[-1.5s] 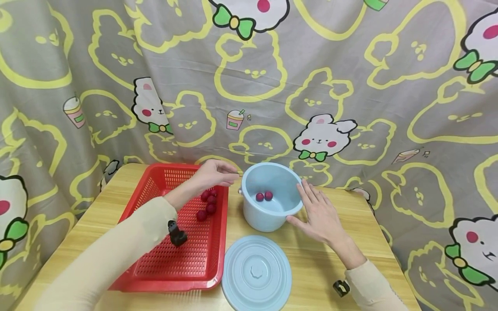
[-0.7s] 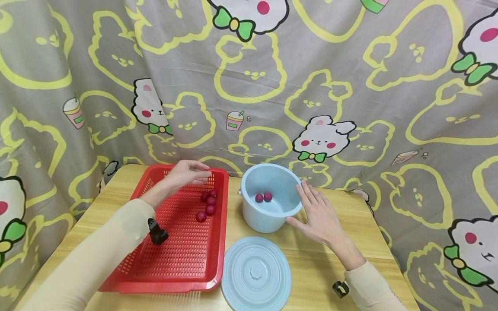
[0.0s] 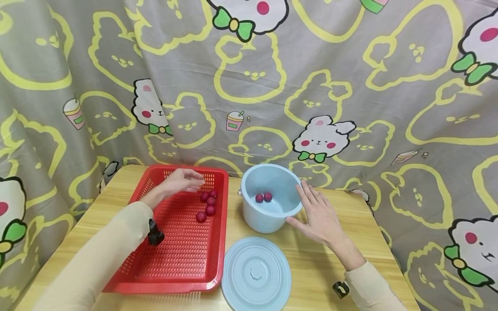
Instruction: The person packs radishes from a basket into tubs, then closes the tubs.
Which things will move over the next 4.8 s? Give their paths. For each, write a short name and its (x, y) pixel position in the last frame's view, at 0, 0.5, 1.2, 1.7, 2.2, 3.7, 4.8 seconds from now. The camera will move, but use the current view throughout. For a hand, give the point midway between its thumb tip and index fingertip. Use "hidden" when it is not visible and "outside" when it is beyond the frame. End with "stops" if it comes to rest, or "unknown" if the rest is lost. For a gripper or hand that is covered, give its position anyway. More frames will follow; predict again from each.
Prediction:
small red radish: (205, 197) (205, 197) (205, 197) (204, 196) (205, 196) (205, 190) (223, 174)
left hand: (203, 181) (204, 189) (203, 192) (204, 195) (205, 197) (204, 192) (221, 173)

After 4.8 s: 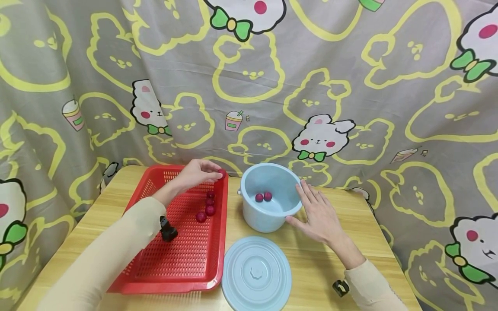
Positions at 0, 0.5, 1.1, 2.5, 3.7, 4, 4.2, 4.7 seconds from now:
small red radish: (222, 174) (238, 171) (258, 176) (276, 202) stops
left hand: (220, 173) (237, 170) (259, 176) (259, 178) (222, 184) (211, 187) (206, 192) (201, 205)

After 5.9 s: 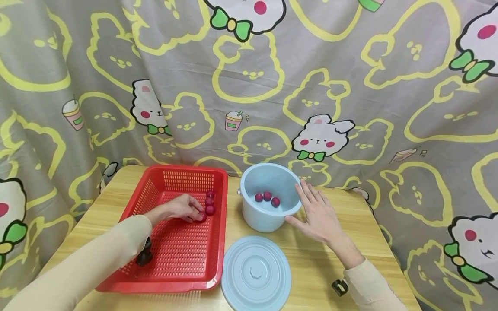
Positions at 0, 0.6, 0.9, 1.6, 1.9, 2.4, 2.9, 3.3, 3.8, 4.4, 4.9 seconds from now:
small red radish: (201, 216) (201, 211) (201, 201) (210, 183) (221, 177) (245, 177) (260, 178) (268, 181) (265, 203) stops
left hand: (202, 217) (202, 213) (202, 202) (210, 185) (220, 179) (245, 177) (261, 179) (269, 182) (270, 182) (265, 178) (255, 171)

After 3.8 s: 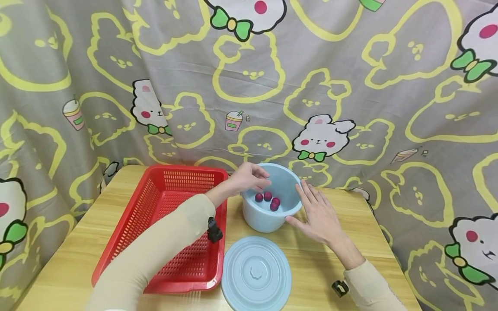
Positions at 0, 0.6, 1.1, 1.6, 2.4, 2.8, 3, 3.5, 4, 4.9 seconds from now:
left hand: (270, 182) (265, 178) (255, 171) (234, 164) (212, 182) (209, 193) (208, 199) (207, 208) (210, 210) (211, 211)

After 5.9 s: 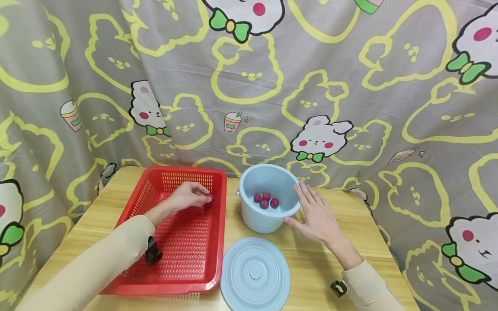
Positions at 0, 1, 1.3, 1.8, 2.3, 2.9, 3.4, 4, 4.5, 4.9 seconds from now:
small red radish: (208, 199) (234, 175) (247, 175) (262, 179) (268, 184) (271, 198) (274, 210) stops
left hand: (209, 198) (233, 176) (247, 175) (263, 179) (268, 184) (269, 182) (262, 179) (247, 173) (231, 172) (218, 174)

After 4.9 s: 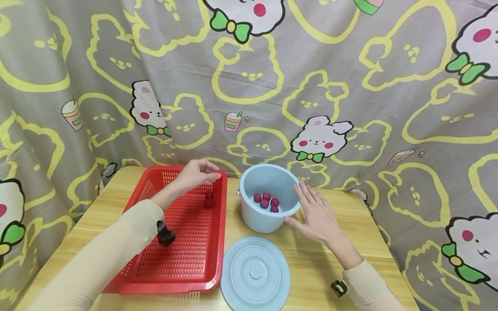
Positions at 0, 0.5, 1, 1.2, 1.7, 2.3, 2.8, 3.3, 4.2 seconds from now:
small red radish: (209, 202) (209, 202) (209, 202) (209, 202) (209, 203) (209, 197) (214, 184) (229, 174) (264, 182)
left hand: (219, 174) (210, 184) (207, 198) (208, 201) (210, 203) (209, 198) (214, 184) (228, 173) (264, 183)

